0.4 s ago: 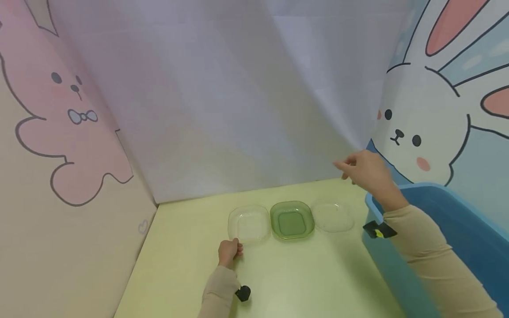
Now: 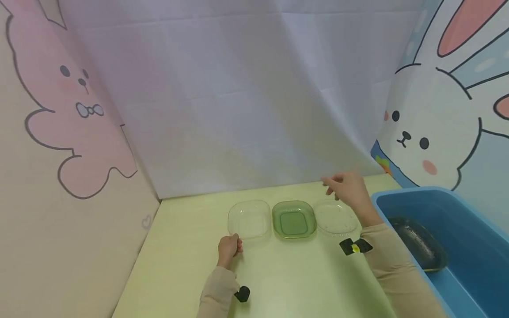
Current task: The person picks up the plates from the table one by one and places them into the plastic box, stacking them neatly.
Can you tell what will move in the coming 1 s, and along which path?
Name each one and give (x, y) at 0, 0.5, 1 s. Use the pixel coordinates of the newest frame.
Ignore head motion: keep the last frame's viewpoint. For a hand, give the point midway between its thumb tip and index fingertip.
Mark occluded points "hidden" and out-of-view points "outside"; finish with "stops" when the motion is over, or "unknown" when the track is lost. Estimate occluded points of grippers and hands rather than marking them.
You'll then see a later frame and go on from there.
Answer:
right hand: (322, 183) (308, 211) unknown

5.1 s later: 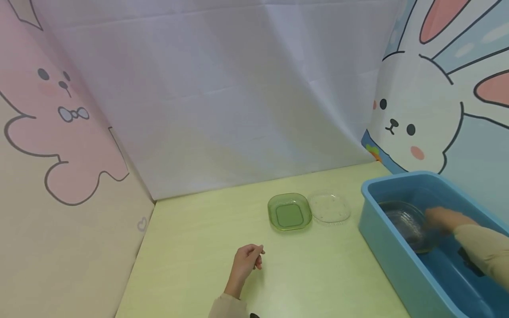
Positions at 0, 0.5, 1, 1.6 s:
left hand: (263, 250) (270, 237) (272, 230) (273, 230)

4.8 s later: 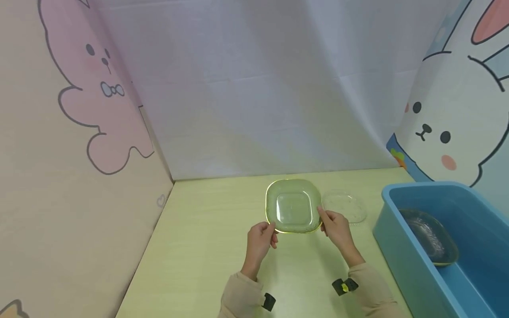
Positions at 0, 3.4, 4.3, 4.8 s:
green gold-rimmed plate: (293, 206) hidden (431, 235) (431, 235)
left hand: (275, 229) (278, 240) (289, 240) (292, 241)

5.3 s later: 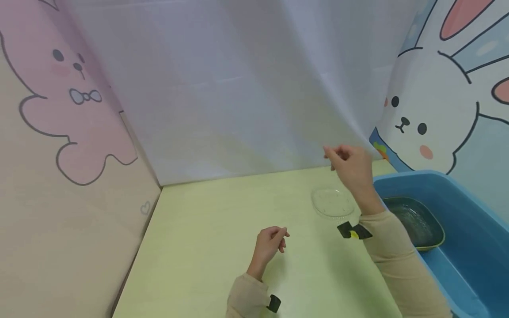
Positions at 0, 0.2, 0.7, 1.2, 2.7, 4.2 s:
clear plastic plate: (332, 201) (332, 201) (332, 201) (332, 201) (315, 209) hidden
left hand: (288, 233) (292, 232) (304, 236) (316, 222) (302, 222) unknown
right hand: (324, 154) (324, 183) (338, 232) (340, 247) (333, 255) unknown

